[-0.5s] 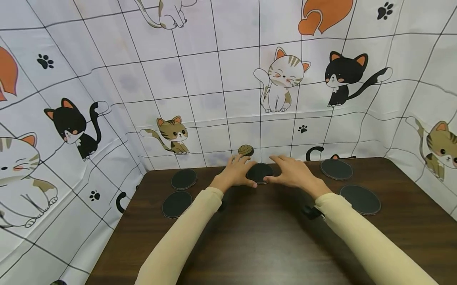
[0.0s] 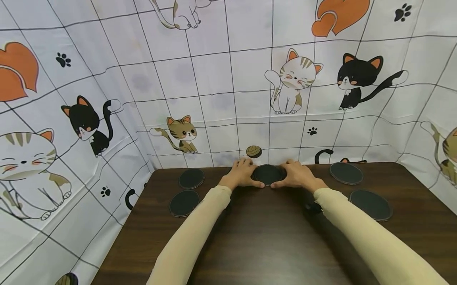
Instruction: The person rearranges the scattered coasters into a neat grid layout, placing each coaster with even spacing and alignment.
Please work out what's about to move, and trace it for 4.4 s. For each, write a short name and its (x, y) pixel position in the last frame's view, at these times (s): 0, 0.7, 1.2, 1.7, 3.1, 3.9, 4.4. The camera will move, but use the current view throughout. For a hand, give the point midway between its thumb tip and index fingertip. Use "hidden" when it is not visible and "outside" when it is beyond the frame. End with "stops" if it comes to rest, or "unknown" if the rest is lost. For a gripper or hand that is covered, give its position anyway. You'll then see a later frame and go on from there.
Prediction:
round black coaster: (268, 175) (268, 175) (262, 169) (247, 184) (238, 207) stops
left hand: (264, 175) (263, 175) (257, 169) (238, 186) (229, 210) (228, 209) (232, 177)
right hand: (278, 175) (277, 177) (273, 172) (258, 188) (247, 210) (247, 207) (250, 184)

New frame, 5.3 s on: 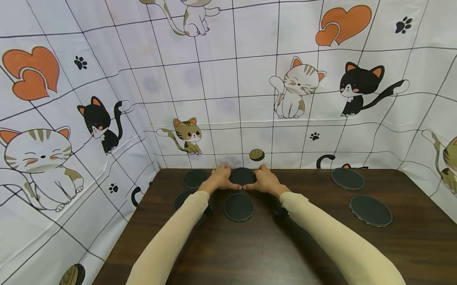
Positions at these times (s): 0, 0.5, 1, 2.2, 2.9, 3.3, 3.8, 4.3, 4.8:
round black coaster: (243, 177) (244, 176) (260, 180) (266, 206) stops
left hand: (239, 179) (240, 178) (252, 181) (260, 208) (259, 209) (261, 206) (275, 188) (309, 182) (326, 183)
right hand: (249, 180) (253, 178) (271, 183) (281, 208) (281, 208) (281, 208) (297, 194) (337, 183) (352, 184)

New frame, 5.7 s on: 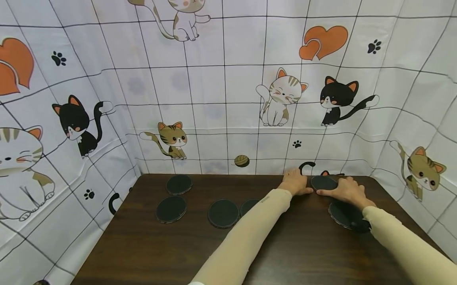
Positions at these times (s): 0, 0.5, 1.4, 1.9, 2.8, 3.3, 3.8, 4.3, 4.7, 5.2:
round black coaster: (324, 184) (324, 185) (315, 184) (304, 205) (292, 217) stops
left hand: (310, 185) (314, 185) (304, 184) (291, 207) (279, 221) (279, 220) (279, 220) (305, 211) (330, 216) (337, 217)
right hand: (331, 187) (330, 189) (320, 185) (308, 205) (295, 218) (295, 218) (299, 217) (326, 215) (347, 214) (356, 218)

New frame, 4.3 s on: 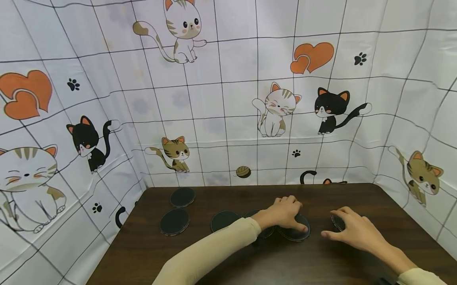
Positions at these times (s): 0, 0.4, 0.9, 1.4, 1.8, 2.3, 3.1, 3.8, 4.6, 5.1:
round black coaster: (348, 225) (348, 225) (348, 225) (348, 224) (347, 222) (336, 217) (303, 240) (305, 260) stops
left hand: (307, 218) (332, 223) (340, 224) (339, 226) (336, 224) (324, 221) (291, 243) (290, 263) (288, 267) (286, 262)
right hand: (328, 222) (349, 221) (360, 226) (358, 225) (355, 223) (344, 221) (311, 243) (312, 263) stops

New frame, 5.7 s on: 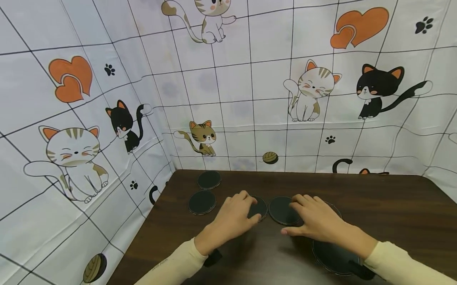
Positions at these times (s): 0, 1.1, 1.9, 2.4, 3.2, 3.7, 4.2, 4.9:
round black coaster: (202, 203) (202, 203) (203, 201) (214, 197) (264, 216) (286, 230) (292, 241) (291, 244)
left hand: (260, 211) (200, 206) (199, 206) (210, 202) (255, 219) (275, 232) (280, 243) (279, 246)
right hand: (288, 219) (219, 205) (211, 204) (224, 200) (277, 220) (300, 234) (306, 244) (306, 247)

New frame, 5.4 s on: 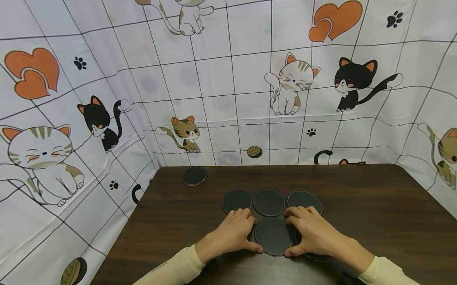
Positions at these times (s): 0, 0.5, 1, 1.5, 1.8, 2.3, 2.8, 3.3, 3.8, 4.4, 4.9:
round black coaster: (194, 176) (194, 176) (194, 176) (194, 176) (194, 176) (193, 177) (193, 176) (196, 174) (212, 169) (225, 184) (225, 220)
left hand: (260, 238) (236, 199) (203, 183) (193, 181) (189, 182) (190, 184) (190, 182) (193, 182) (208, 176) (219, 192) (220, 229)
right hand: (286, 236) (266, 206) (232, 194) (213, 185) (207, 183) (204, 184) (203, 181) (206, 180) (223, 173) (238, 188) (240, 223)

